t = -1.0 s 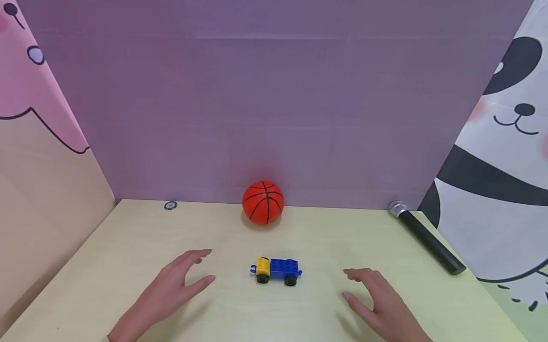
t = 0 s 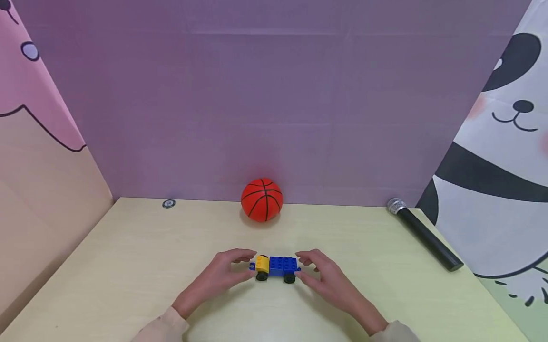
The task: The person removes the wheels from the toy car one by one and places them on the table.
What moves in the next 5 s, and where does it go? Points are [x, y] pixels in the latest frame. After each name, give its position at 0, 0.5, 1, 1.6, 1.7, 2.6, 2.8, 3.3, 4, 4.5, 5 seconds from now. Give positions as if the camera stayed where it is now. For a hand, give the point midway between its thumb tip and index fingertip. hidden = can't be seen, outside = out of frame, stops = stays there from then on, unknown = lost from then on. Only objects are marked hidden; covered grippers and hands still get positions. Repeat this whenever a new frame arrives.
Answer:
small black toy wheel: [289, 278] [289, 278] [289, 279] [290, 275] [291, 274] [296, 277] [292, 284] [294, 262] [296, 259] [293, 254] [292, 254]
small black toy wheel: [262, 276] [262, 276] [262, 276] [262, 271] [262, 271] [263, 280] [260, 291] [269, 284] [286, 296] [287, 290] [285, 290]
left hand: [268, 258] [272, 259] [271, 259] [270, 254] [271, 254] [279, 248] [287, 260] [287, 251] [296, 250] [292, 250] [290, 244]
right hand: [305, 260] [300, 261] [300, 261] [301, 258] [302, 257] [307, 259] [301, 264] [306, 253] [300, 255] stops

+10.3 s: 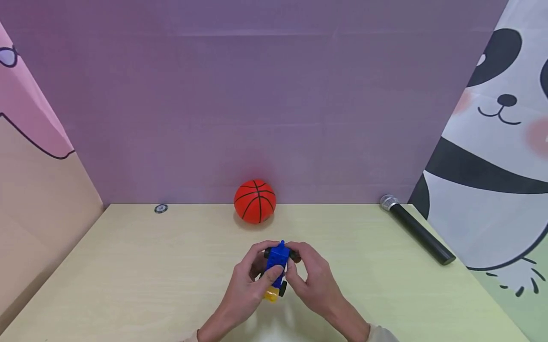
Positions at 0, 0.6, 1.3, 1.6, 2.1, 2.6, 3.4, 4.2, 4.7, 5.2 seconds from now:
blue and yellow toy car: [276, 271] [276, 267] [270, 263] [269, 262] stops
small black toy wheel: [293, 255] [293, 253] [290, 254] [292, 249] hidden hidden [310, 252] [308, 256] stops
small black toy wheel: [283, 289] [281, 283] [276, 280] [277, 279] [274, 279] [273, 279] [273, 280] stops
left hand: [292, 251] [292, 249] [286, 244] [282, 241] stops
right hand: [297, 251] [296, 251] [298, 248] [297, 244] [299, 260] [312, 247] [316, 250] [316, 255] [315, 253] [311, 246]

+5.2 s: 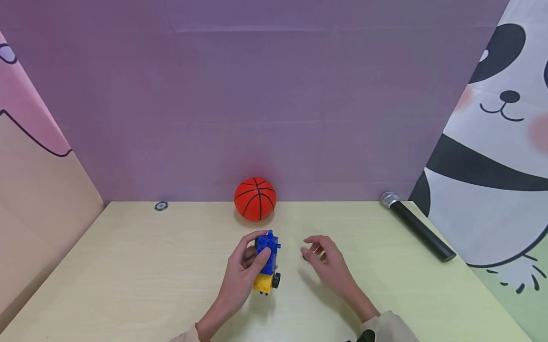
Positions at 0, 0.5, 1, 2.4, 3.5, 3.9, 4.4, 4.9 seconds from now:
right hand: [312, 244] [285, 268] [283, 272] [282, 273] [283, 274] [283, 276] [284, 267] [284, 271]

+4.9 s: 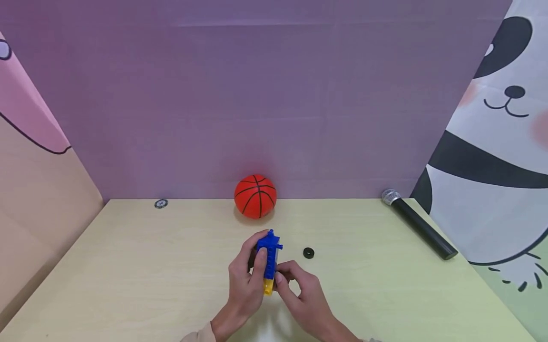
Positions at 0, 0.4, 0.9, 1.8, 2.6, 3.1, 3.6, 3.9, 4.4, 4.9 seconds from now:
small black toy wheel: [279, 276] [280, 273] [278, 273] [292, 272] [330, 250] [333, 248] [330, 251] stops
right hand: [284, 270] [285, 269] [287, 267] [298, 268] [338, 249] [340, 246] [336, 248] [336, 249] [335, 249] [334, 245]

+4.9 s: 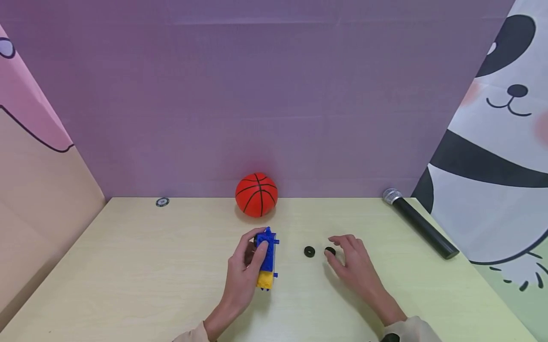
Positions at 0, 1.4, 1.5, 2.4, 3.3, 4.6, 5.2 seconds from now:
blue and yellow toy car: [266, 258] [284, 296] [283, 293] [278, 279] stops
left hand: [277, 233] [303, 264] [303, 262] [295, 250] stops
right hand: [335, 243] [300, 261] [301, 255] [297, 256] [297, 258] stops

